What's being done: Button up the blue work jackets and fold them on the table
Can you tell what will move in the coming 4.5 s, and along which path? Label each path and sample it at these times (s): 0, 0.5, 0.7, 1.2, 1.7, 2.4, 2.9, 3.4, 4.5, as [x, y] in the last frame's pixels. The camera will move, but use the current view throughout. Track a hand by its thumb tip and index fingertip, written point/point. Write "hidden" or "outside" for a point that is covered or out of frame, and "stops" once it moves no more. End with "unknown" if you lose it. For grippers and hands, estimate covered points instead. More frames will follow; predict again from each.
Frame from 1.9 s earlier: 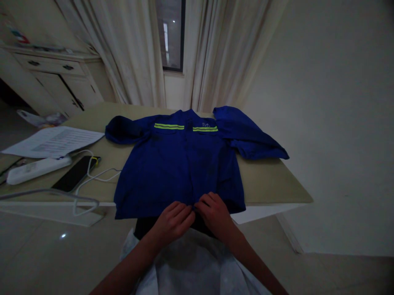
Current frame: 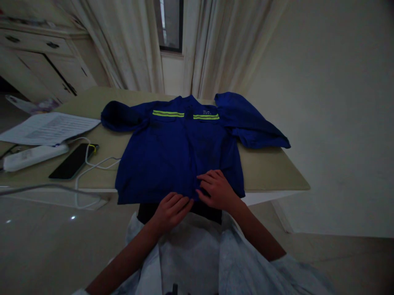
blue work jacket with reflective stripes: [183, 150] [183, 150] [183, 151] [183, 151] [183, 151] [184, 155] [181, 158] [185, 145] [189, 145]
left hand: [186, 206]/[194, 203] [193, 213]/[192, 214] [192, 202]/[194, 209] [189, 194]/[189, 206] [191, 194]/[191, 207] [199, 203]/[198, 213] unknown
right hand: [198, 189]/[200, 189] [195, 198]/[193, 191] [194, 200]/[192, 190] [194, 198]/[193, 188] [195, 194]/[196, 194] [196, 161]/[197, 161] [191, 123]/[191, 122] [190, 116]/[190, 116] [198, 107]/[198, 101]

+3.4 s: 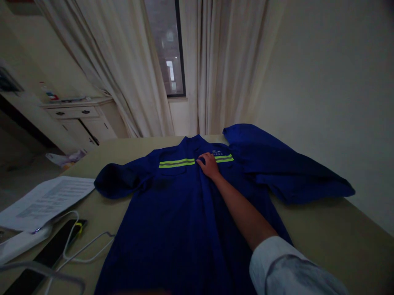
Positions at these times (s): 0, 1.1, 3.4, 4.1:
blue work jacket with reflective stripes: [194, 209] [201, 198] [205, 216] [202, 226]
left hand: [198, 263]/[203, 254] [181, 142]/[182, 140] [190, 170]/[187, 161] [193, 169]/[192, 164]
right hand: [198, 160]/[198, 159] [206, 146]/[206, 140] [290, 162]/[310, 162] [286, 142]/[286, 131]

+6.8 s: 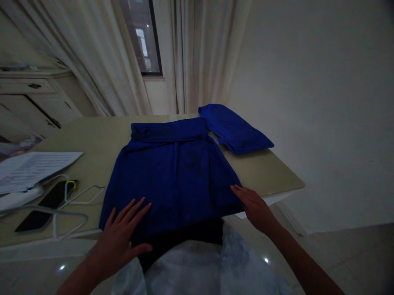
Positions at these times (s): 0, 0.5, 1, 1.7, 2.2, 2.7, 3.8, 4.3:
blue work jacket with reflective stripes: [175, 174] [182, 188] [173, 144] [173, 151] [167, 185] [173, 188] [170, 187] [218, 158]
left hand: [143, 229]/[148, 203] [101, 256]/[94, 231] [99, 135]/[86, 124] [140, 146]/[139, 147] [115, 184]/[116, 185] [126, 202]/[112, 188] [140, 188]/[145, 185] [192, 175]/[197, 158]
right hand: [243, 200]/[234, 186] [278, 218]/[277, 203] [241, 103]/[240, 100] [208, 152]/[216, 145] [202, 151]/[210, 141] [213, 154]/[221, 146] [201, 156]/[213, 141] [241, 119]/[252, 100]

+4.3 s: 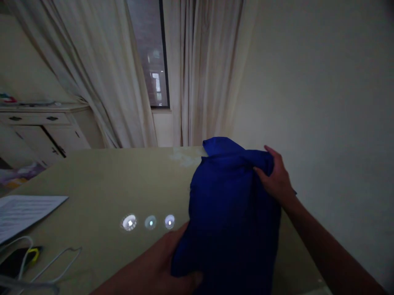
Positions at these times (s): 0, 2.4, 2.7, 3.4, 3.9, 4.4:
blue work jacket with reflective stripes: [231, 221] [116, 154] [112, 154] [114, 163] [186, 235] [189, 247]
plain blue folded work garment: [223, 146] [118, 173] [116, 155] stops
left hand: [197, 280]/[204, 231] [111, 173]/[105, 164] [137, 168]/[138, 167] [163, 165]/[162, 167] [142, 197]/[134, 189] [112, 207]/[132, 218]
right hand: [254, 166]/[265, 146] [141, 174]/[148, 161] [162, 181]/[166, 171] [209, 208]/[207, 194] [237, 204]/[239, 188] [299, 202]/[287, 203]

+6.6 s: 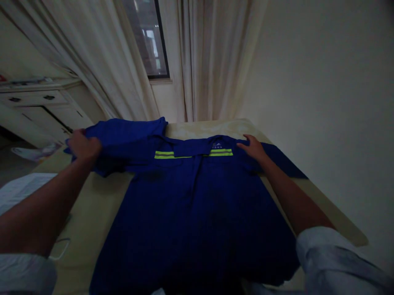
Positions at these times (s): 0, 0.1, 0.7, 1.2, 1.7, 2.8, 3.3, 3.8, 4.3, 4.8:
blue work jacket with reflective stripes: [196, 201] [195, 202] [195, 196] [193, 181] [193, 187] [197, 190] [198, 188] [200, 190] [195, 200] [193, 204]
right hand: [238, 144]/[243, 135] [223, 146]/[228, 134] [214, 143]/[216, 133] [197, 131]/[199, 122] [199, 146]/[201, 141] [199, 144]/[196, 141] [199, 157]/[196, 155] [200, 292]/outside [202, 278]/[205, 277] [201, 280]/[200, 271]

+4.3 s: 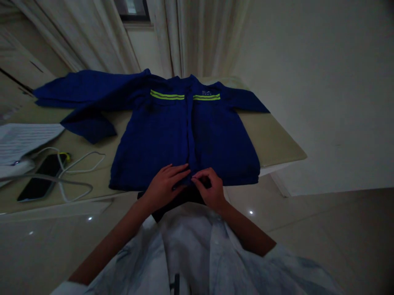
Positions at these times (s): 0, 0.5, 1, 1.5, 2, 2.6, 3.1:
left hand: [183, 184]/[191, 172] [180, 182]/[191, 175] [183, 181]/[191, 175] [179, 172]/[185, 168] [177, 121]/[181, 120] [186, 99]/[190, 94] [179, 83]/[176, 79]
right hand: [194, 178]/[196, 178] [193, 179]/[192, 175] [190, 182]/[192, 181] [189, 186]/[189, 189] [201, 123]/[202, 122] [197, 83]/[201, 79] [195, 84]/[198, 76]

